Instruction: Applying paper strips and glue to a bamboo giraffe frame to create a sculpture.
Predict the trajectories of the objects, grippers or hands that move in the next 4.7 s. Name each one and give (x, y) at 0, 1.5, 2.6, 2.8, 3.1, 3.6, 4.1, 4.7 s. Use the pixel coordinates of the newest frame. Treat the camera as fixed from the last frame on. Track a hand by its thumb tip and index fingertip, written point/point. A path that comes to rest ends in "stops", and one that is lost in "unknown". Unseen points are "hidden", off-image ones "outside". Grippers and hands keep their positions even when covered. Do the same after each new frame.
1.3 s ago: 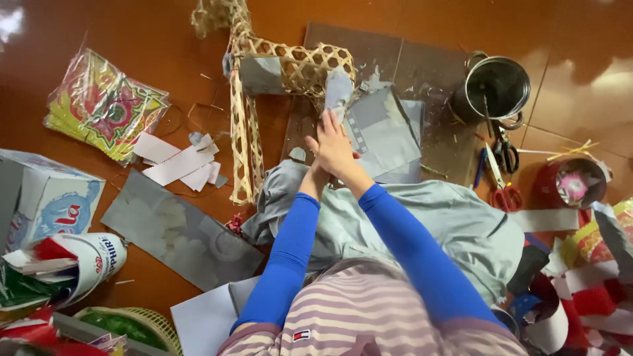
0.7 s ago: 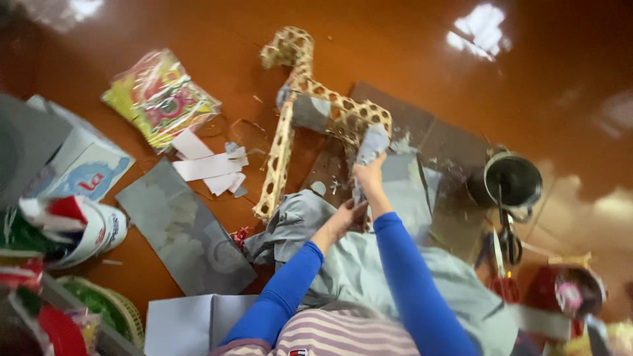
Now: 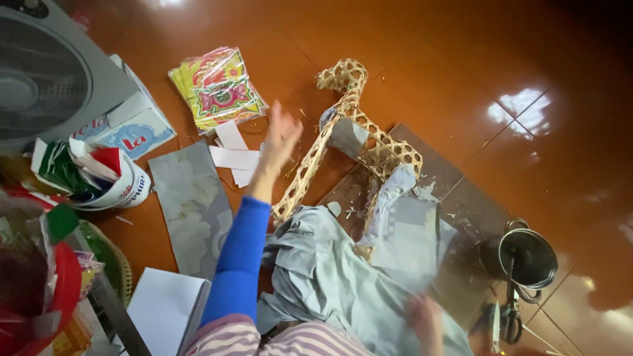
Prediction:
woven bamboo giraffe frame: (368, 143) (368, 143) (368, 143) (368, 143) (368, 143) (378, 117) (370, 112) (370, 112)
grey paper sheet with filmstrip print: (408, 237) (408, 237) (408, 237) (408, 237) (408, 237) (408, 237) (408, 237) (413, 259)
left hand: (301, 124)/(275, 102) (393, 55)/outside (350, 210)/(363, 202) (338, 214)/(349, 206) (342, 243)/(346, 236) (351, 240)/(347, 242) (350, 245)/(345, 246) (398, 267)/(398, 271)
right hand: (423, 293)/(416, 297) (427, 295)/(425, 302) (375, 225)/(366, 204) (394, 233)/(390, 217) (398, 254)/(397, 244) (387, 222)/(394, 205) (382, 270)/(395, 254) (399, 269)/(398, 264)

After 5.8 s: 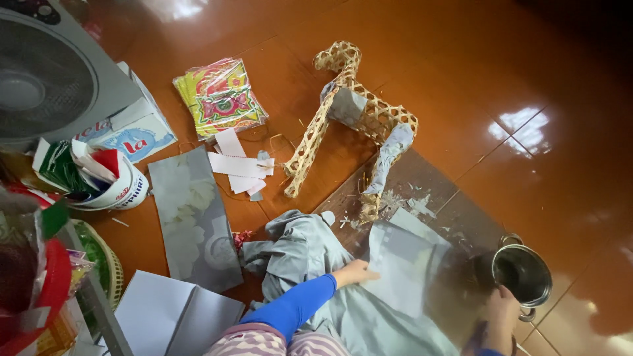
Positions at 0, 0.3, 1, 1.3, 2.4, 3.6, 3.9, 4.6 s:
grey paper sheet with filmstrip print: (401, 265) (409, 266) (401, 262) (424, 247) (464, 258) (470, 254) (462, 256) (439, 255)
thin dark glue brush: (497, 283) (494, 292) (434, 307) (408, 314) (394, 312) (412, 320) (439, 269) (545, 312)
left hand: (381, 278)/(369, 277) (392, 267)/(398, 252) (375, 271)/(376, 266) (373, 277)/(375, 272) (366, 279)/(372, 280) (367, 274)/(368, 274) (363, 281)/(364, 282) (393, 263)/(384, 259)
right hand: (497, 286)/(501, 283) (485, 308)/(488, 304) (477, 330)/(474, 329) outside/(421, 341) outside/(389, 334) outside/(407, 351) (425, 301)/(431, 295) (536, 316)/(526, 306)

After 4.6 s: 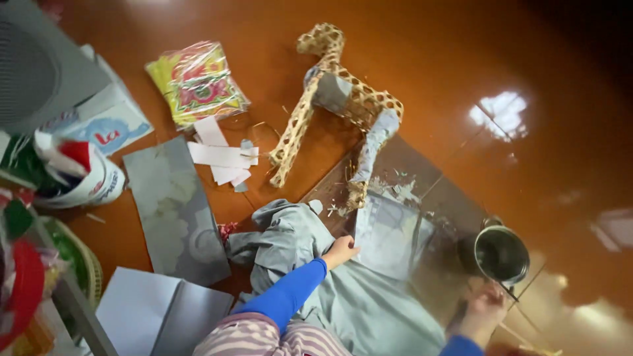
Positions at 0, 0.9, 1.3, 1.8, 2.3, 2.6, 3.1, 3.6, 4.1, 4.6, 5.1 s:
woven bamboo giraffe frame: (353, 99) (353, 99) (376, 99) (389, 137) (383, 157) (377, 162) (379, 170) stops
grey paper sheet with filmstrip print: (386, 235) (416, 250) (416, 272) (404, 309) (360, 208) (339, 215) (344, 213) (338, 206) (332, 219) (333, 222) (342, 224)
thin dark glue brush: (502, 286) (491, 292) stops
left hand: (363, 246)/(354, 242) (262, 165)/(275, 168) (344, 126)/(351, 128) (385, 234)/(393, 232) (322, 205)/(337, 210) (326, 192)/(323, 184) (341, 175)/(339, 157) (341, 174)/(347, 159) (342, 176)/(347, 157) (349, 187)/(338, 170) (347, 187)/(337, 168)
right hand: (496, 289)/(487, 281) (436, 272)/(439, 267) (431, 294)/(431, 282) (426, 319)/(412, 296) (344, 179)/(348, 183) (339, 161)/(343, 163) (348, 159)/(350, 161) (335, 202)/(348, 182) (334, 201)/(339, 191) (337, 198)/(346, 190) (351, 260)/(357, 248)

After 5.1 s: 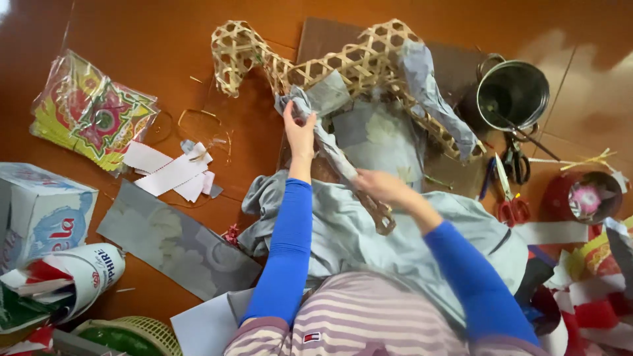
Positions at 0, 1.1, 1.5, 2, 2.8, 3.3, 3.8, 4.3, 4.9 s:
woven bamboo giraffe frame: (338, 74) (330, 79) (331, 79) (329, 67) (327, 57) (320, 57) (290, 50) (181, 2) (215, 68)
grey paper sheet with filmstrip print: (332, 153) (317, 163) (324, 162) (316, 132) (328, 124) (321, 126) (281, 79) (300, 57) hidden
left hand: (314, 114)/(292, 100) (305, 119)/(283, 106) (305, 121)/(284, 109) (311, 139)/(323, 129) (316, 99)/(309, 103) (287, 118)/(320, 121) (304, 165)/(298, 152) (291, 149)/(289, 127) (325, 186)/(333, 185)
right hand: (360, 183)/(360, 166) (339, 159)/(331, 163) (352, 131)/(328, 134) (304, 133)/(303, 109) (323, 147)/(334, 149) (349, 175)/(343, 162) (319, 160)/(309, 150) (369, 190)/(364, 182) (350, 180)/(353, 156)

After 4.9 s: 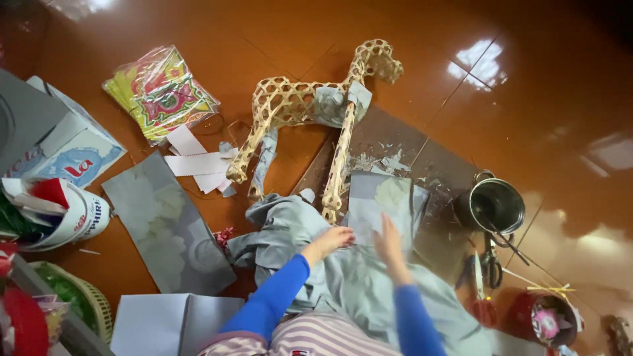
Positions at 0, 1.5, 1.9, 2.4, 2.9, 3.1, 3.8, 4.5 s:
grey paper sheet with flower print: (380, 206) (369, 214) (374, 214) (373, 212) (374, 213) stops
thin dark glue brush: (508, 244) (490, 216) (477, 220) (409, 231) (354, 245) (388, 265) (372, 203) (404, 232)
left hand: (351, 227)/(356, 229) (345, 225)/(343, 216) (351, 220)/(348, 216) (342, 220)/(345, 220) (345, 224)/(350, 225) (344, 225)/(349, 226) (346, 226)/(351, 226) (351, 224)/(354, 224)
right hand: (373, 231)/(383, 211) (491, 229)/(489, 229) (476, 241)/(474, 238) (408, 257)/(408, 240) (360, 276)/(359, 259) (393, 299)/(392, 279) (374, 232)/(372, 216) (407, 256)/(408, 244)

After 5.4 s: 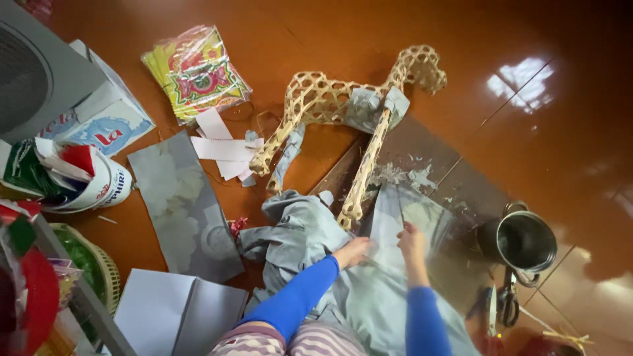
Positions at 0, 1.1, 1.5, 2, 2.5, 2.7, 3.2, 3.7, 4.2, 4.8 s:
woven bamboo giraffe frame: (344, 103) (344, 103) (344, 103) (344, 103) (344, 103) (344, 103) (344, 103) (349, 108) (349, 115) (364, 127)
grey paper sheet with flower print: (404, 229) (403, 230) (402, 229) (405, 231) (407, 231) (406, 230) (398, 228) (441, 279) (425, 295) (364, 234)
thin dark glue brush: (402, 213) (467, 233) (498, 243) (515, 270) stops
left hand: (377, 241)/(381, 241) (373, 238)/(379, 240) (371, 237)/(377, 236) (376, 240)/(383, 240) (379, 235)/(387, 237) (385, 236)/(393, 238) (391, 244)/(390, 248) (365, 174)/(380, 195) (383, 198)/(379, 195) (331, 175)/(356, 189)
right hand: (406, 231)/(403, 221) (428, 261)/(429, 261) (474, 257)/(478, 254) (502, 278)/(525, 274) (414, 276)/(427, 267) (386, 272)/(399, 256) (407, 257)/(403, 248) (454, 282)/(459, 273) (446, 304)/(440, 294) (390, 178)/(389, 177)

